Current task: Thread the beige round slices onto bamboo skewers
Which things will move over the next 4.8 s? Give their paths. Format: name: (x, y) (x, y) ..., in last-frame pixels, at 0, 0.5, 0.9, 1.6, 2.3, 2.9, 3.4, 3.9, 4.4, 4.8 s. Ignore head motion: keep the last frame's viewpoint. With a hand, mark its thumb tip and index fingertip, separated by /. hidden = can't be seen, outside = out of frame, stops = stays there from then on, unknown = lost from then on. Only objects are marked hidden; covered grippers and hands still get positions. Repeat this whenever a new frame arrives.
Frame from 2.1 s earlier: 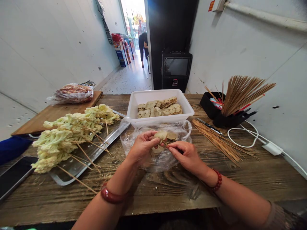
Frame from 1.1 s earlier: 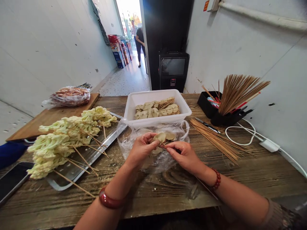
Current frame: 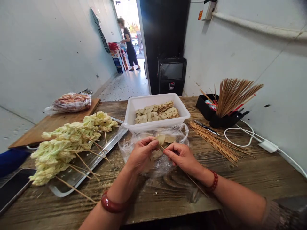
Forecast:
bamboo skewer: (181, 168) (180, 170) (181, 169) (183, 160) (189, 161) (188, 163) (186, 159) (184, 163) (181, 165) (181, 165)
beige round slice: (154, 146) (152, 145) (155, 145) (163, 141) (168, 136) (168, 137) (168, 136) (160, 144) (157, 148) (156, 148)
beige round slice: hidden hidden hidden hidden (155, 151) (149, 140) (156, 144) (152, 137) (150, 138) (150, 138)
left hand: (159, 141)/(159, 143) (158, 140)/(157, 143) (160, 141)/(158, 148) (154, 138)/(155, 138) (153, 151)/(156, 151) (151, 137)/(148, 138) (155, 142)/(154, 143) (153, 139)/(149, 135) stops
right hand: (164, 152)/(165, 156) (166, 153)/(167, 160) (166, 152)/(168, 161) (172, 147)/(171, 154) (174, 144)/(172, 149) (174, 144)/(172, 149) (174, 143)/(172, 148) (171, 149)/(169, 155) (169, 153)/(166, 158) (168, 154)/(166, 159)

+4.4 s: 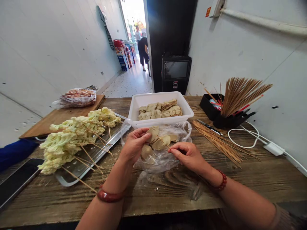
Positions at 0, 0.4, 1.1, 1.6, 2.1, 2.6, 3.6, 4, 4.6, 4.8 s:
left hand: (153, 134)/(152, 130) (153, 135)/(152, 131) (154, 134)/(152, 131) (156, 136)/(154, 133) (155, 136)/(156, 133) (156, 136)/(157, 134) (157, 137)/(158, 134) (159, 138)/(160, 135) (153, 132)/(158, 134) (157, 135)/(159, 136)

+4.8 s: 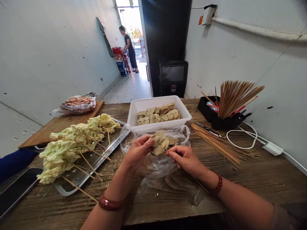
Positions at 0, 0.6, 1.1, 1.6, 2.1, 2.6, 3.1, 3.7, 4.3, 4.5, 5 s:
beige round slice: (155, 140) (152, 139) (153, 138) (153, 138) (148, 137) (151, 138) (150, 138) (150, 138) (151, 139) (151, 139) (150, 136)
left hand: (156, 140)/(157, 140) (153, 137)/(154, 138) (154, 138)/(154, 140) (153, 138)/(154, 140) (149, 136)/(150, 136) (156, 140)/(155, 134) (156, 140)/(153, 134) (157, 140)/(154, 136) (157, 141)/(156, 137) (158, 142)/(156, 137) (151, 137)/(152, 135)
right hand: (167, 152)/(166, 157) (168, 155)/(165, 159) (168, 155)/(166, 159) (169, 154)/(166, 159) (169, 155)/(167, 160) (169, 152)/(166, 156) (169, 153)/(163, 153) (169, 153)/(162, 150) stops

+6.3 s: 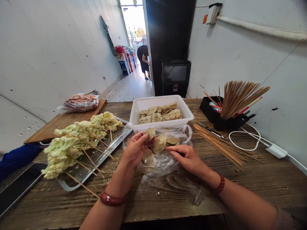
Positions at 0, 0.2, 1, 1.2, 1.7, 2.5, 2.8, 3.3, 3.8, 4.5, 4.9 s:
left hand: (150, 135)/(150, 134) (151, 135)/(150, 134) (150, 134)/(149, 133) (150, 134)/(150, 133) (154, 136)/(153, 136) (153, 136)/(152, 137) (152, 136)/(152, 137) (152, 136)/(151, 139) (152, 137)/(152, 138) (155, 137)/(155, 139) (156, 138)/(157, 141)

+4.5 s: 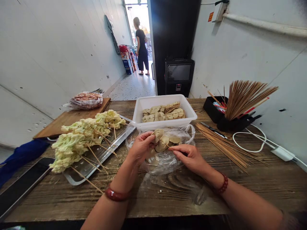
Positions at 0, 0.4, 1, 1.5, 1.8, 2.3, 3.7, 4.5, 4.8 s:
bamboo skewer: (185, 162) (184, 162) (184, 162) (183, 161) (183, 161) (179, 158) (174, 155) (175, 154) (173, 153)
left hand: (158, 136)/(158, 137) (159, 137)/(160, 139) (154, 131)/(162, 136) (160, 135)/(159, 136) (159, 134)/(161, 134) (156, 133)/(157, 130) (158, 133)/(158, 134) (164, 136)/(165, 138) (161, 135)/(161, 137)
right hand: (174, 152)/(167, 151) (174, 152)/(167, 151) (172, 150)/(169, 152) (173, 151)/(169, 152) (173, 151)/(169, 152) (172, 152)/(168, 154) (170, 151)/(168, 157) (169, 148)/(169, 154) (169, 149)/(170, 157)

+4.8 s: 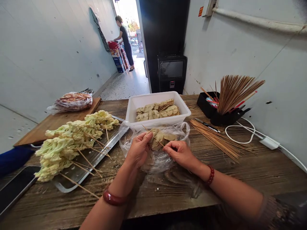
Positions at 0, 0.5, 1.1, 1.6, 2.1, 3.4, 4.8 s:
beige round slice: (156, 142) (159, 136) (160, 135) (160, 136) (159, 137) (157, 140) (157, 141)
left hand: (155, 134)/(155, 135) (153, 132)/(157, 129) (163, 140)/(157, 127) (165, 141)/(157, 126) (153, 131)/(154, 128) (158, 136)/(152, 129) (154, 133)/(153, 132)

